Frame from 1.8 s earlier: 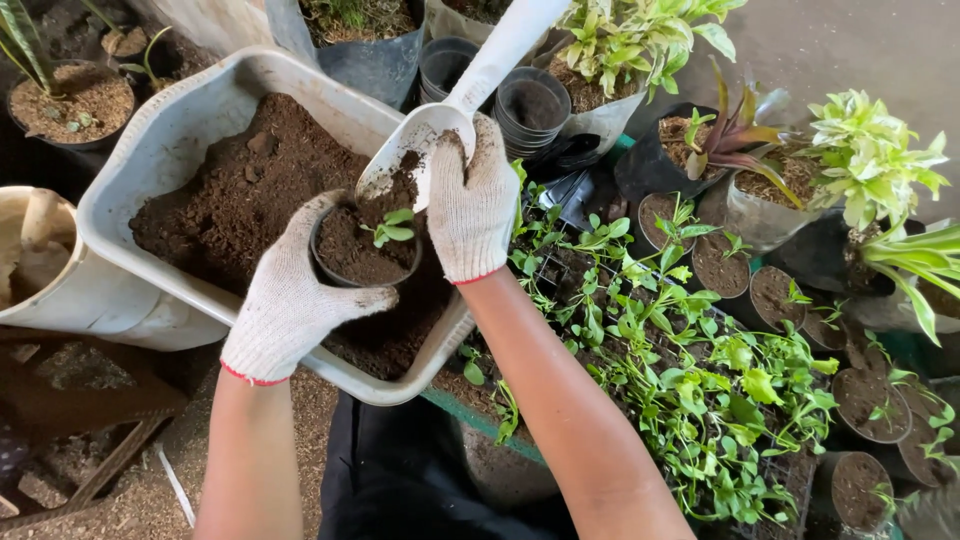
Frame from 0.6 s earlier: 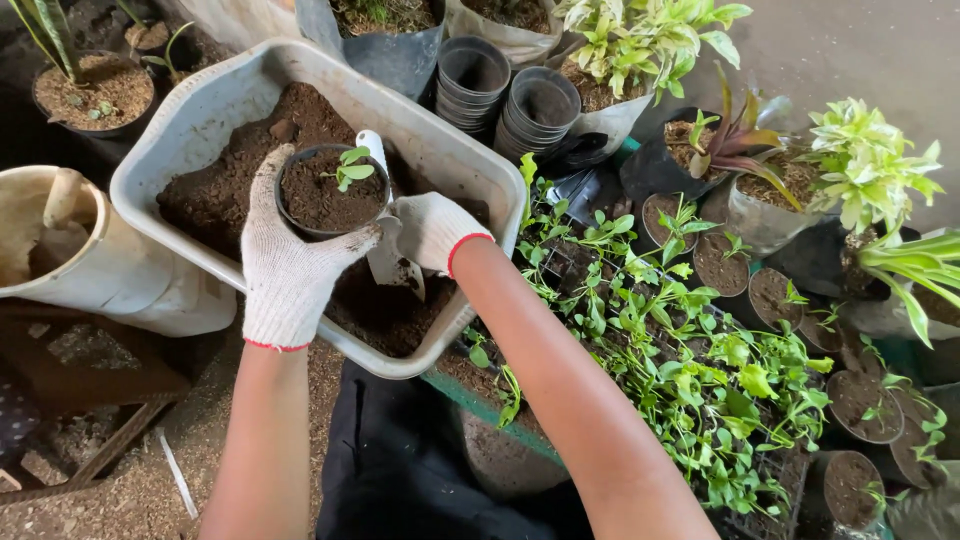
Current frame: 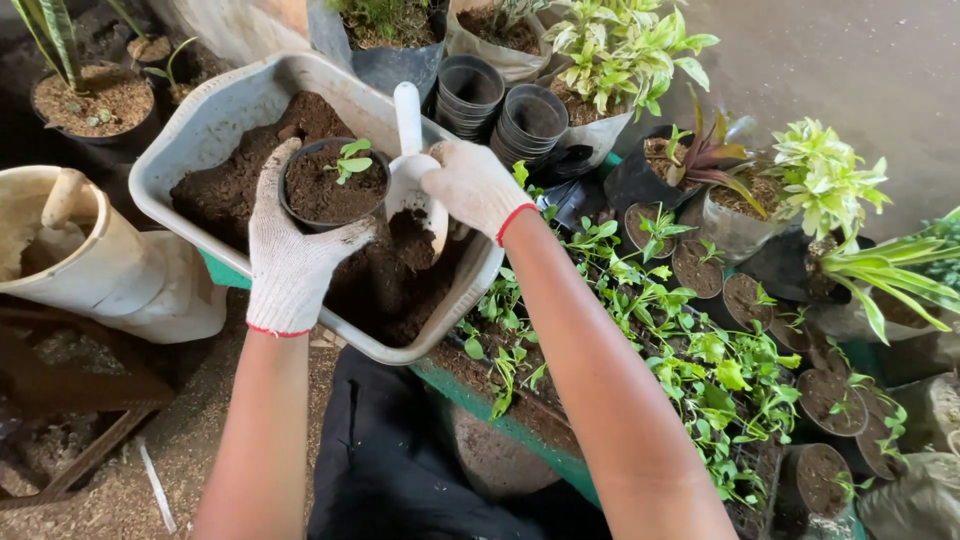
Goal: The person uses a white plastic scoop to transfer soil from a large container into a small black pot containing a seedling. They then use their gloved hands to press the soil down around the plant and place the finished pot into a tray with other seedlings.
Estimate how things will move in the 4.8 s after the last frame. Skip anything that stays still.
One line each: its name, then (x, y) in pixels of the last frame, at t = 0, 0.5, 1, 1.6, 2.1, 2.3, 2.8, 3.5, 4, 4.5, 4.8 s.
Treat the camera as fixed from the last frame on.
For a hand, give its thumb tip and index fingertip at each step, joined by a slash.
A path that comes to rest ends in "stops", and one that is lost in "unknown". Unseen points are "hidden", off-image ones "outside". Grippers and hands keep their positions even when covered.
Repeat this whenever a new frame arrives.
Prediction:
white plastic scoop: (414, 183) (432, 86) (424, 80) (408, 63) (403, 149) (397, 257) (393, 227) stops
small black pot with seedling: (334, 185) (350, 200) (348, 198) (366, 210) (357, 202) (361, 208) (538, 320) (682, 413) (689, 370) (682, 338) (680, 339)
left hand: (378, 214)/(300, 139) (375, 239)/(329, 154) (378, 237)/(326, 152) (391, 256)/(345, 161) (389, 249)/(324, 149) (392, 249)/(327, 157) (540, 367)/(485, 261) (672, 447)/(660, 395) (680, 390)/(696, 349) (674, 351)/(699, 321) (668, 344)/(694, 309)
right hand: (422, 188)/(420, 183) (462, 103)/(476, 75) (458, 83)/(452, 91) (448, 53)/(438, 48) (440, 205)/(416, 186) (416, 208)/(418, 188) (603, 304)/(572, 258) (719, 406)/(716, 367) (745, 381)/(724, 342) (737, 343)/(712, 310) (736, 341)/(708, 306)

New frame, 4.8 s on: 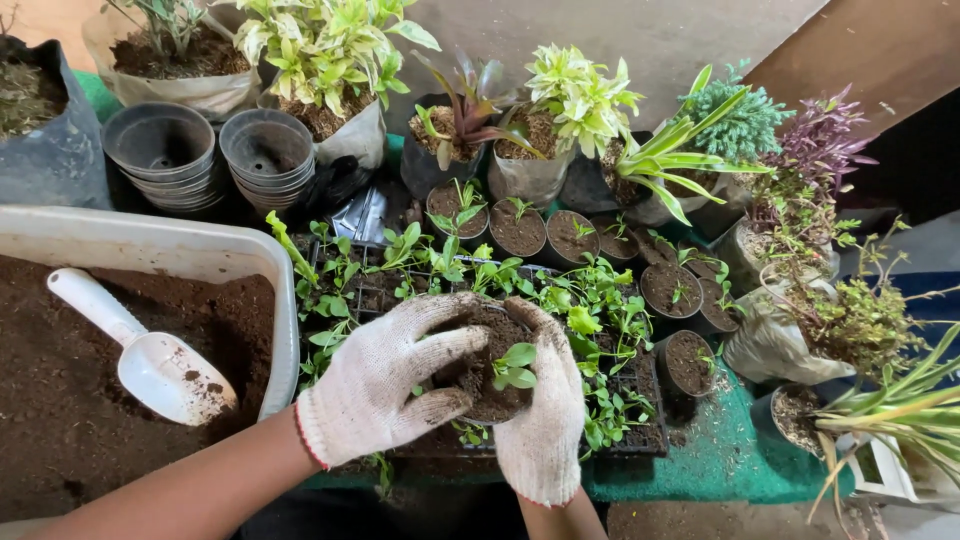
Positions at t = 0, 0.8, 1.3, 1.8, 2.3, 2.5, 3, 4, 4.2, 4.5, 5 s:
small black pot with seedling: (486, 364) (457, 379) (454, 384) (459, 384) (453, 381) (456, 366) (467, 363) (484, 399) (481, 390) stops
left hand: (464, 395)/(482, 332) (447, 332)/(472, 341) (446, 330)/(474, 341) (450, 327)/(471, 351) (446, 323)/(471, 341) (439, 320)/(453, 318) (462, 352)/(475, 332) (475, 467)/(500, 344) (475, 466)/(499, 350) (475, 460)/(498, 342) (473, 461)/(498, 341)
right hand: (544, 332)/(509, 301) (485, 337)/(464, 311) (496, 362)/(456, 358) (488, 352)/(448, 362) (474, 340)/(439, 345) (515, 319)/(487, 276) (506, 331)/(475, 300) (471, 345)/(443, 323) (473, 345)/(446, 312) (477, 348)/(442, 312) (467, 361)/(447, 310)

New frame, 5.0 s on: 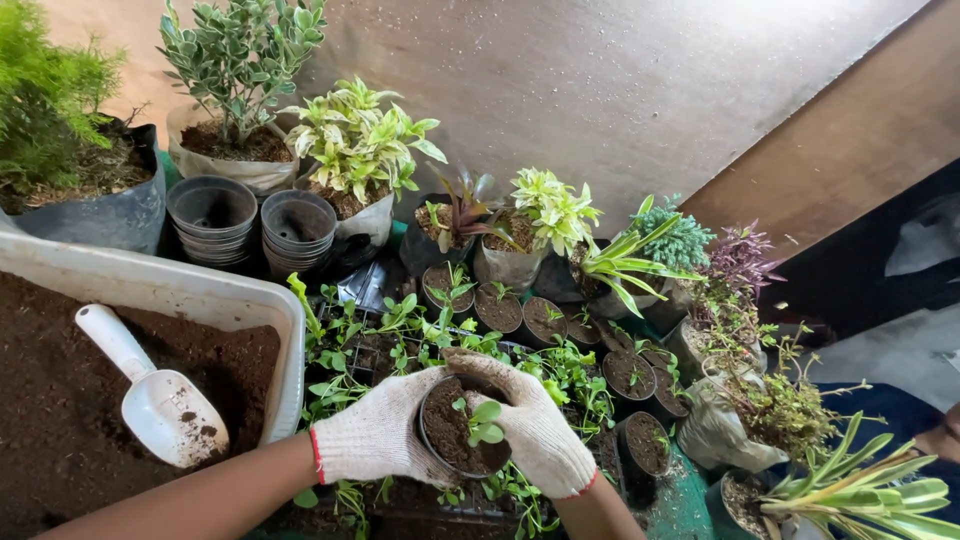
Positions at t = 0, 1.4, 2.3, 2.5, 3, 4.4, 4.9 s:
small black pot with seedling: (466, 426) (471, 430) (467, 431) (458, 401) (455, 393) (460, 401) (450, 383)
left hand: (463, 482)/(487, 386) (482, 479)/(479, 372) (472, 482)/(478, 366) (479, 466)/(470, 359) (475, 452)/(472, 352) (481, 465)/(476, 339) (483, 427)/(446, 334)
right hand: (462, 398)/(446, 358) (459, 382)/(451, 360) (473, 385)/(463, 356) (470, 379)/(461, 356) (474, 358)/(464, 343) (470, 376)/(463, 350) (465, 388)/(472, 350)

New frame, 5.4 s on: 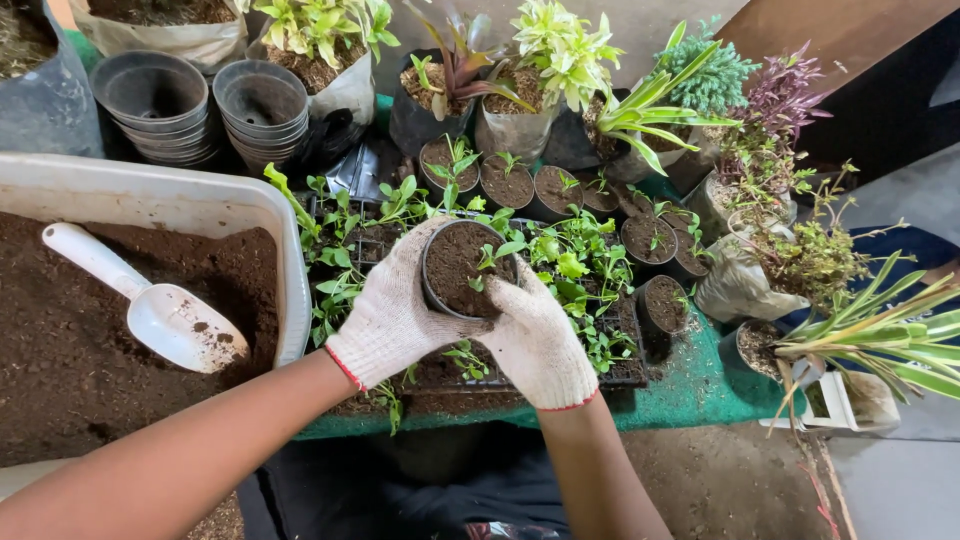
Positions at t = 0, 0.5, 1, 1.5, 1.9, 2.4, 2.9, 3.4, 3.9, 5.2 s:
small black pot with seedling: (470, 270) (472, 271) (473, 266) (452, 281) (463, 289) (465, 281) (469, 301) (472, 339) (464, 295) (459, 295)
left hand: (485, 295)/(448, 225) (464, 282)/(443, 232) (450, 259)/(440, 231) (467, 269)/(456, 243) (477, 276)/(462, 245) (481, 303)/(468, 236) (461, 271)/(465, 263) (479, 303)/(468, 296) (456, 267)/(448, 265) (450, 270)/(449, 260)
right hand: (474, 278)/(477, 234) (452, 280)/(459, 239) (480, 264)/(489, 235) (452, 275)/(459, 236) (462, 268)/(464, 238) (470, 259)/(467, 238) (479, 297)/(464, 262) (471, 301)/(458, 280) (491, 293)/(479, 265) unknown

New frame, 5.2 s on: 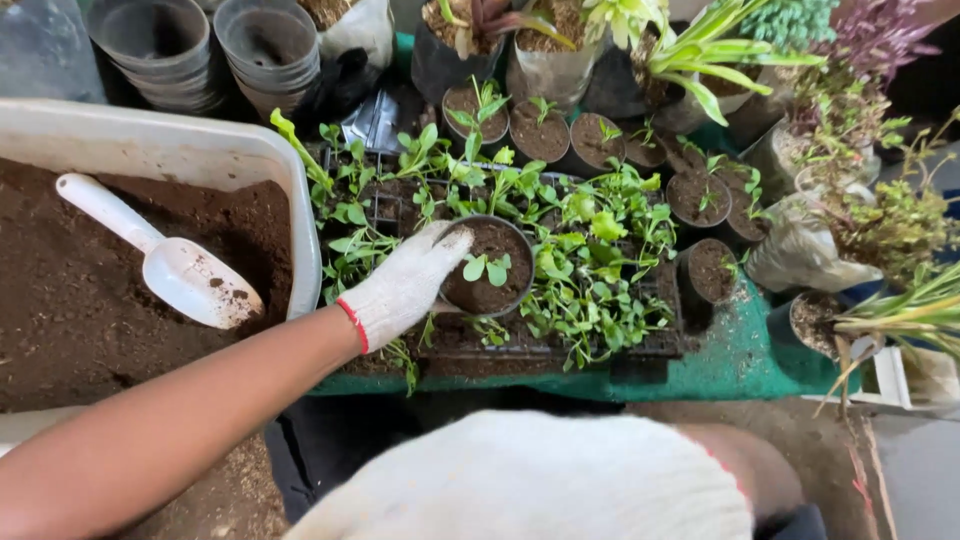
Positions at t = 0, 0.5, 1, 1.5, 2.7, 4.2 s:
small black pot with seedling: (483, 266) (479, 268) (481, 261) (481, 278) (676, 378) (777, 325)
left hand: (474, 237)/(474, 226) (465, 237)/(477, 236) (461, 231)/(467, 224) (466, 243)/(478, 245) (650, 345)/(652, 330) (717, 401)/(719, 387)

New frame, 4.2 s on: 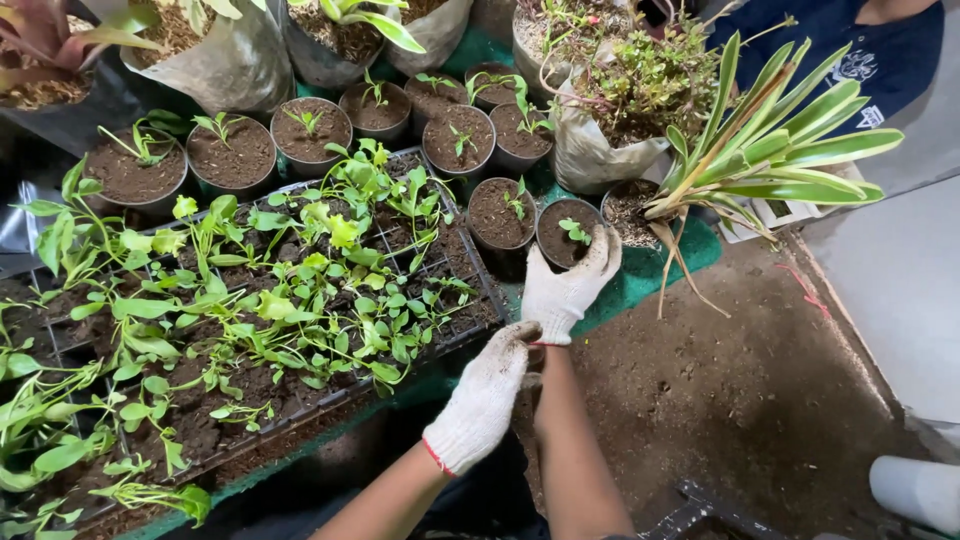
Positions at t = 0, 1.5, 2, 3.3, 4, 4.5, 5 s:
small black pot with seedling: (569, 234) (566, 233) (564, 218) (548, 199) stops
left hand: (524, 350)/(534, 326) (513, 358)/(542, 354) (513, 356)/(539, 349) (407, 363)/(423, 329) outside outside outside
right hand: (539, 239)/(601, 227) (532, 248)/(604, 240) (536, 236)/(594, 227) (447, 309)/(451, 273) outside outside outside

